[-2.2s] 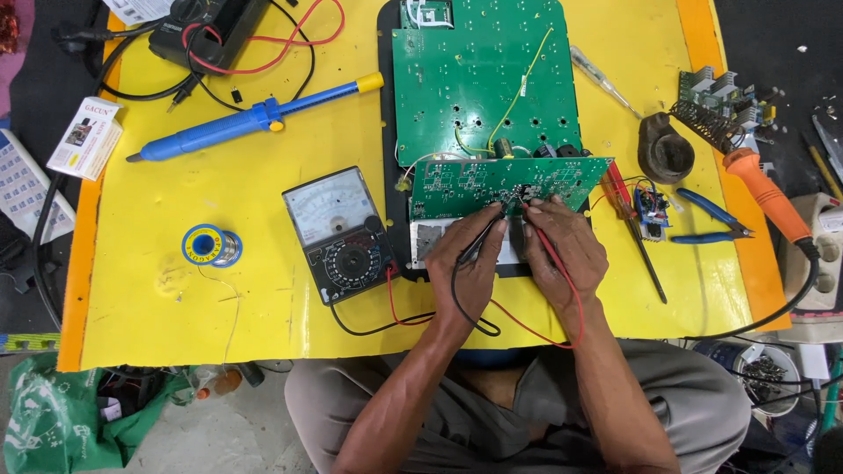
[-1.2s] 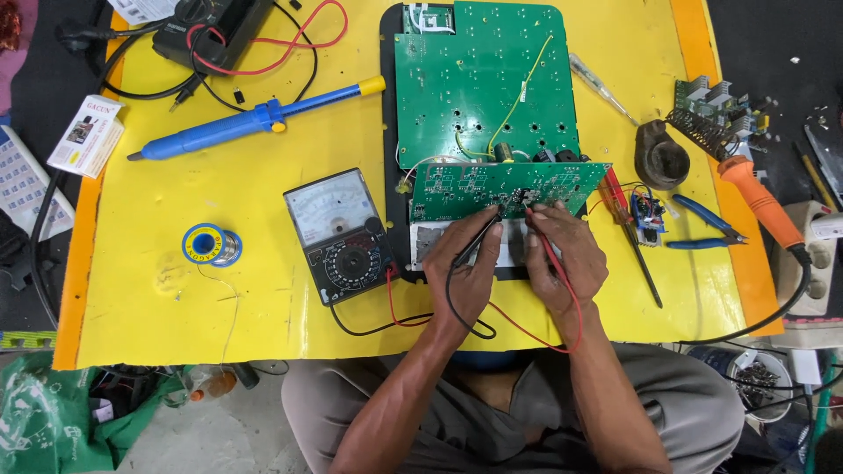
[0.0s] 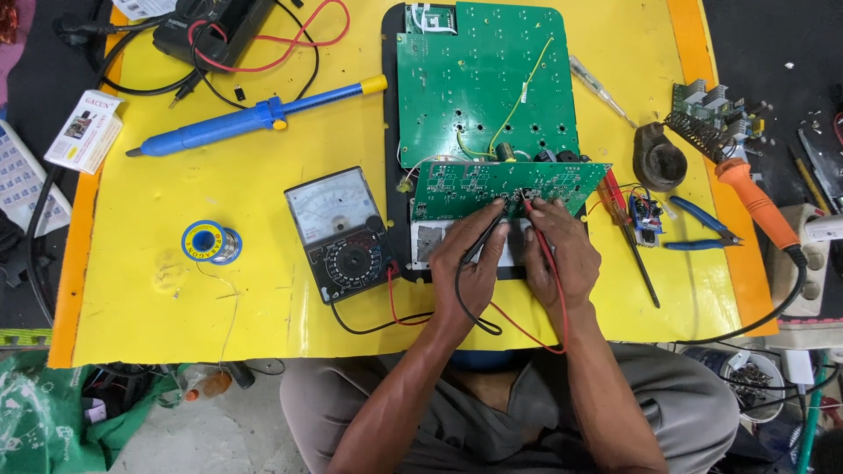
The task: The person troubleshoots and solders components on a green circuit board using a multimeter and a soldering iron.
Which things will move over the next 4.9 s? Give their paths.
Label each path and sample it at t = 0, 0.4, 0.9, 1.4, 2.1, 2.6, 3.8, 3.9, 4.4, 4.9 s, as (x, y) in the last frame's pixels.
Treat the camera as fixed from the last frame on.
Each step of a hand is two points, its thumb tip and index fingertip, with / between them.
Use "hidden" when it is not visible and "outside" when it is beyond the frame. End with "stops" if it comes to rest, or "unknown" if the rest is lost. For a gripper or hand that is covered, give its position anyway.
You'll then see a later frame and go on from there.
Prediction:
left hand: (502, 228)/(502, 202) (502, 229)/(501, 202) (506, 228)/(502, 200) (513, 227)/(508, 202) (510, 204)/(515, 195) (514, 211)/(515, 200) (511, 210)/(514, 197) stops

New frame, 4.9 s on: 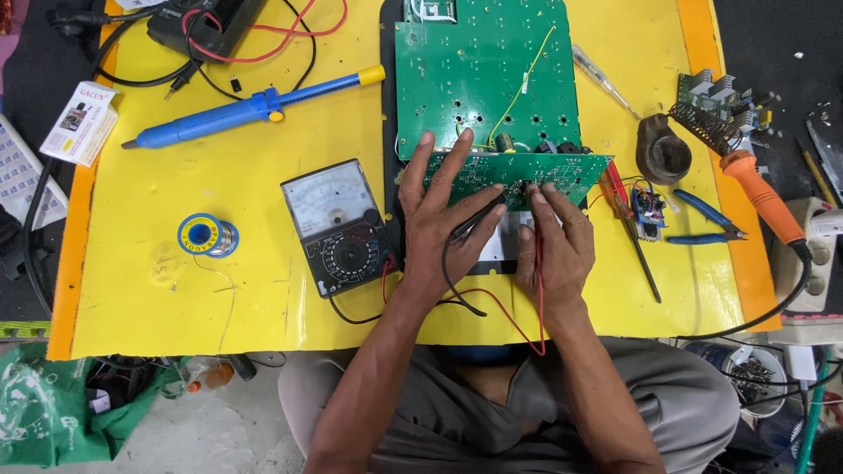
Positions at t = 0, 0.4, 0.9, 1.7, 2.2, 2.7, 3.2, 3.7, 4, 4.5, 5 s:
black multimeter probe: (476, 216) (449, 220) (456, 219) stops
red multimeter probe: (536, 224) (534, 229) (524, 233) stops
left hand: (504, 202)/(510, 192) (480, 206)/(485, 194) (485, 206)/(493, 194) (483, 204)/(494, 190) (482, 204)/(492, 188) (482, 203)/(492, 187) (484, 205)/(492, 190) (482, 203)/(491, 189) (482, 204)/(491, 190) stops
right hand: (523, 228)/(535, 196) (524, 234)/(537, 206) (511, 229)/(516, 209) (511, 224)/(514, 202) (511, 224)/(514, 202) (507, 229)/(510, 208) (507, 227)/(507, 207) (506, 227)/(508, 207) (505, 228)/(506, 208) (505, 228)/(507, 208) (511, 227)/(514, 208)

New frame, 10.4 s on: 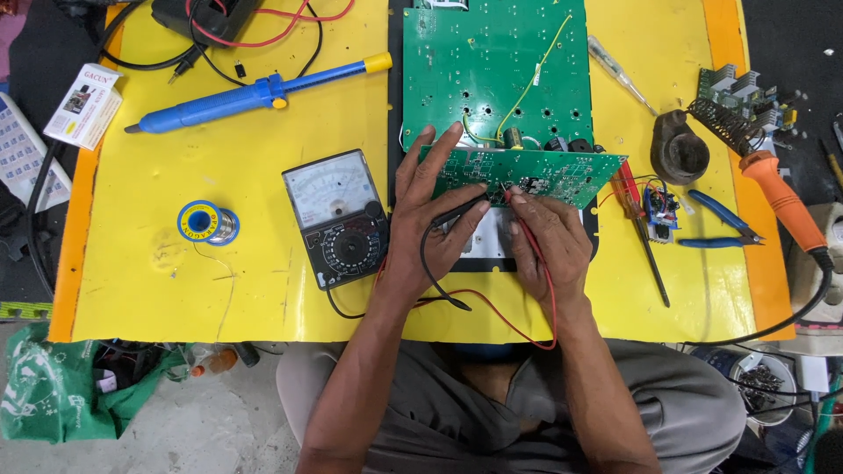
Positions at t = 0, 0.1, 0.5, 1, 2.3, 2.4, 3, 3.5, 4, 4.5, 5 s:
black multimeter probe: (458, 209) (458, 209) (457, 210) (457, 209) (397, 195) (403, 195) (416, 199) stops
red multimeter probe: (523, 224) (522, 224) (522, 224) (522, 224) (549, 183) (538, 185) (518, 212) stops
left hand: (487, 199)/(494, 185) (488, 200)/(495, 186) (487, 199)/(493, 186) (487, 200)/(493, 187) (434, 183)/(440, 173) (442, 183)/(444, 172) (451, 185)/(454, 170) stops
right hand: (511, 221)/(513, 196) (511, 221)/(512, 196) (510, 222)/(513, 196) (510, 222)/(513, 195) (538, 186)/(534, 167) (521, 182)/(520, 168) (496, 203)/(500, 194) stops

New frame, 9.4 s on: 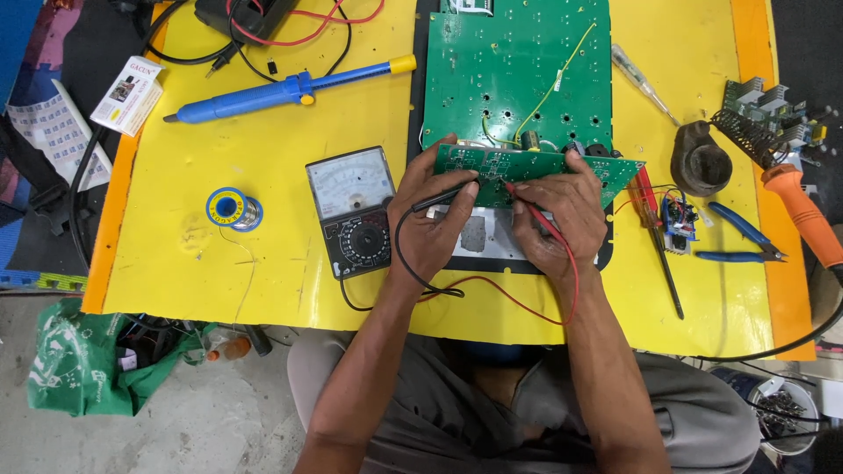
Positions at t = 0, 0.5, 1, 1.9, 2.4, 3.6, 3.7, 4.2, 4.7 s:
black multimeter probe: (439, 198) (438, 198) (414, 194) stops
red multimeter probe: (532, 208) (533, 209) (528, 211) (518, 208) (516, 207) stops
left hand: (470, 187)/(474, 170) (470, 184)/(474, 169) (447, 180)/(455, 172) stops
right hand: (515, 196)/(516, 188) (515, 197)/(516, 188) (508, 201)/(512, 192) (499, 200)/(503, 194) (498, 200)/(501, 192) (489, 204)/(493, 196) stops

